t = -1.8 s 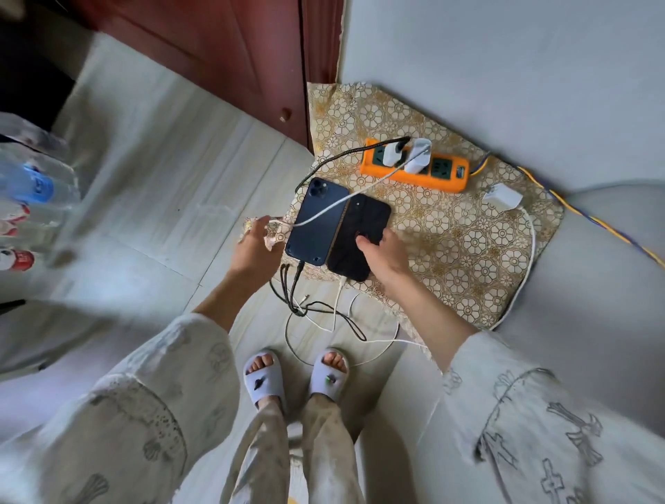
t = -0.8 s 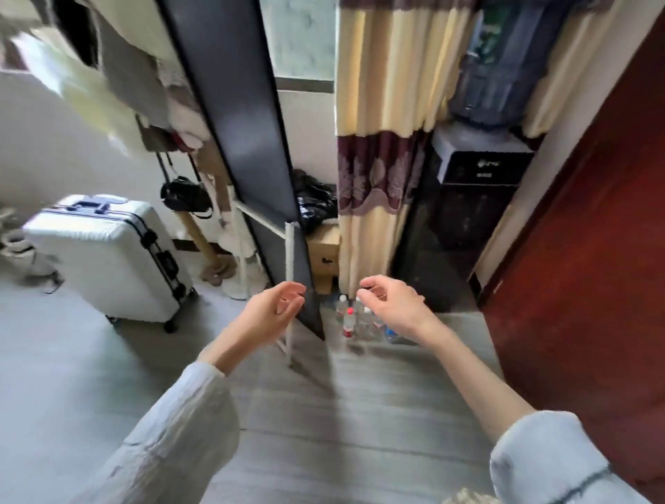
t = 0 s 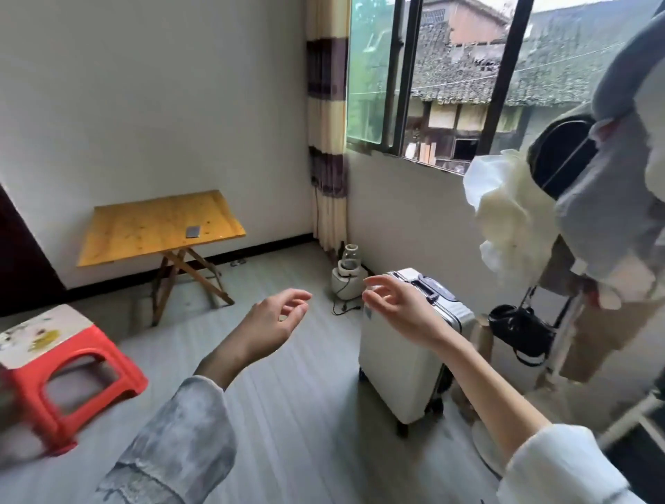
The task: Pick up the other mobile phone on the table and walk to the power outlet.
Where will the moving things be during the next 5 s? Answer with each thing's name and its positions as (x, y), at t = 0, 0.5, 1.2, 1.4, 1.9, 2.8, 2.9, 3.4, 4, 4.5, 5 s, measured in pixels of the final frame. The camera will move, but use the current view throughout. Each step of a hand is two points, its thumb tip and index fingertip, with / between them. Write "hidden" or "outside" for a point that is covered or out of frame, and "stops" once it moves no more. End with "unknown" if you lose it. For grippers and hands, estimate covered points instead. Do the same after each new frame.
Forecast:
silver iPhone: (192, 232) (192, 232) (192, 232) (192, 232) (192, 232) (192, 232) (192, 232) (191, 235) (241, 202) (329, 217) (451, 365)
left hand: (307, 304)/(314, 296) (261, 221)/(266, 217) (187, 196)/(191, 196) (186, 196)/(189, 197) (180, 224)/(180, 224) (177, 246)/(171, 238) (177, 246)/(170, 238) (178, 246)/(172, 240) (222, 213)/(226, 211) (323, 211)/(332, 209) (470, 312)/(488, 319)
right hand: (364, 293)/(363, 284) (293, 202)/(291, 200) (212, 183)/(212, 184) (209, 184)/(211, 185) (204, 211)/(207, 214) (191, 236)/(193, 235) (191, 236)/(201, 232) (193, 235)/(198, 238) (246, 203)/(246, 205) (337, 218)/(339, 220) (461, 378)/(458, 372)

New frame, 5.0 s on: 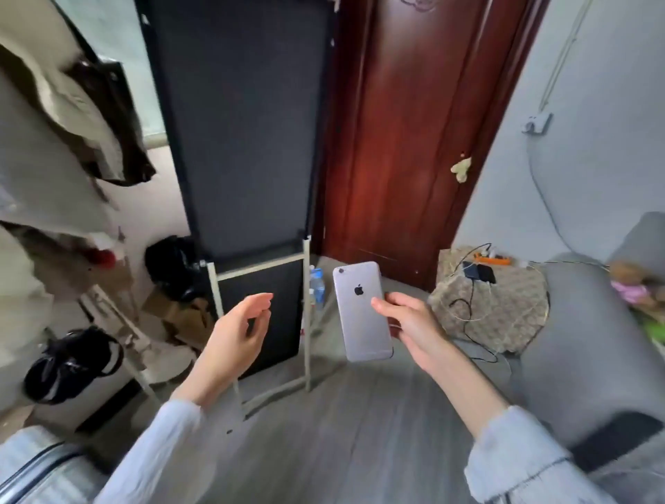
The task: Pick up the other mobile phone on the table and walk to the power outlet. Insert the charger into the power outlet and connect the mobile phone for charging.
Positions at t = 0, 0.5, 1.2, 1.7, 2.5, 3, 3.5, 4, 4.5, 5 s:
silver iPhone: (363, 312) (482, 248) (512, 213) (510, 223) (502, 277) stops
white charger plug: hidden (518, 262) (518, 262) (518, 262) (519, 263) (512, 256) (501, 252) stops
white charging cable: hidden hidden (540, 268) (540, 268) (540, 268) (536, 271) (529, 271) (528, 272) (527, 277) (530, 281)
left hand: (264, 313)/(272, 297) (439, 248)/(443, 247) (507, 211)/(505, 213) (504, 225)/(508, 220) (499, 273)/(497, 275) (493, 271)/(490, 266) (487, 279)/(484, 265) stops
right hand: (370, 304)/(367, 305) (488, 246)/(488, 245) (517, 211)/(516, 212) (521, 223)/(519, 222) (519, 264)/(521, 264) (511, 261)/(513, 256) (506, 255)/(498, 251) (500, 256)/(493, 249) (496, 254)/(493, 251) (497, 254)/(500, 248)

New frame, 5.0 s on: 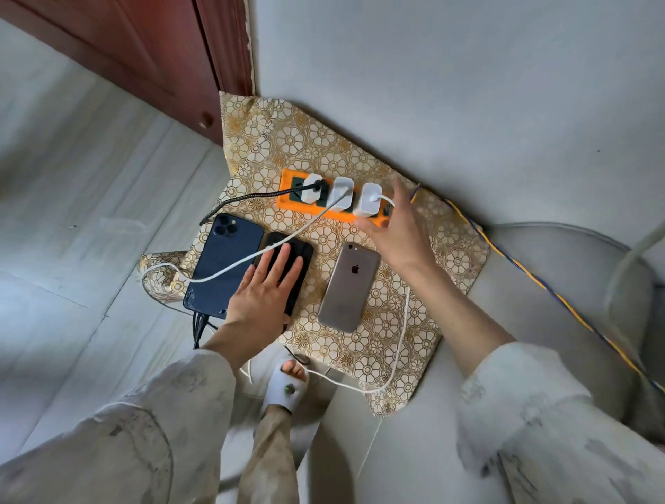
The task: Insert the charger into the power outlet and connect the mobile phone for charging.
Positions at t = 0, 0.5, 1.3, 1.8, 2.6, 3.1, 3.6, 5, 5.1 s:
white charging cable: (389, 382) (360, 342) (406, 382) (583, 501) hidden hidden hidden hidden hidden
left hand: (289, 307)/(298, 250) (326, 404)/(341, 373) (365, 355)/(395, 363) outside unknown
right hand: (356, 219)/(390, 181) (374, 326)/(354, 339) (381, 474)/(349, 455) unknown

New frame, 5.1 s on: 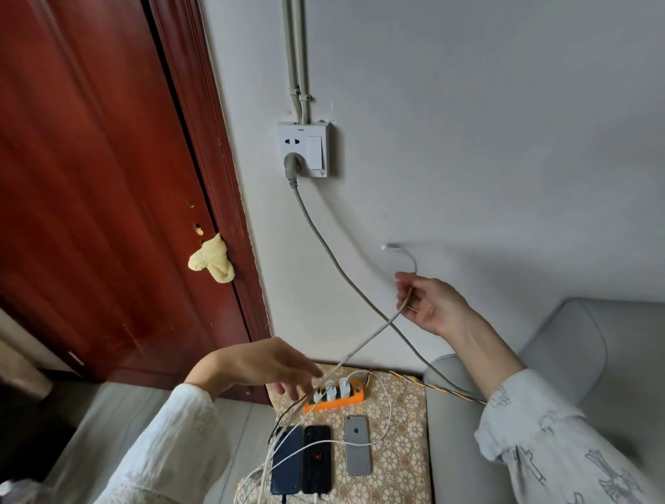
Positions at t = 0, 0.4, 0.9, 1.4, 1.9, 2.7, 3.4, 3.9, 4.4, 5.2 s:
silver iPhone: (357, 445) (357, 445) (357, 445) (357, 445) (357, 445) (357, 445) (360, 441) (342, 434) (347, 438) (341, 418)
white charging cable: (359, 347) (335, 334) (365, 394) outside outside outside outside outside outside outside
left hand: (312, 375)/(324, 377) (319, 279)/(331, 286) (370, 380)/(371, 389) (350, 478)/(353, 502) (334, 464)/(337, 449) outside/(360, 502) (359, 445)/(356, 445) (342, 437)/(343, 432) (348, 439)/(350, 434) (343, 423)/(344, 422)
right hand: (398, 278)/(395, 279) (341, 359)/(330, 360) (364, 321)/(356, 330) (398, 386)/(393, 393) (385, 445)/(381, 448) (402, 457)/(397, 462) (376, 450)/(371, 451) (366, 456)/(362, 458) (367, 457)/(364, 452) (363, 447)/(359, 453)

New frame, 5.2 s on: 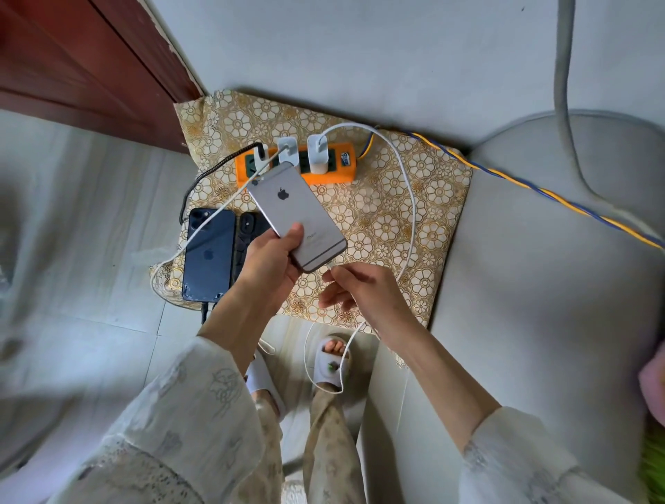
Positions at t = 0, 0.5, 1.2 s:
silver iPhone: (297, 216) (307, 239) (305, 259)
white charging cable: (345, 353) (341, 359) (323, 374)
left hand: (301, 224)/(306, 221) (307, 248)/(311, 250) (267, 296)/(262, 247)
right hand: (333, 269)/(323, 282) (322, 290)/(318, 294) (318, 265)/(319, 263)

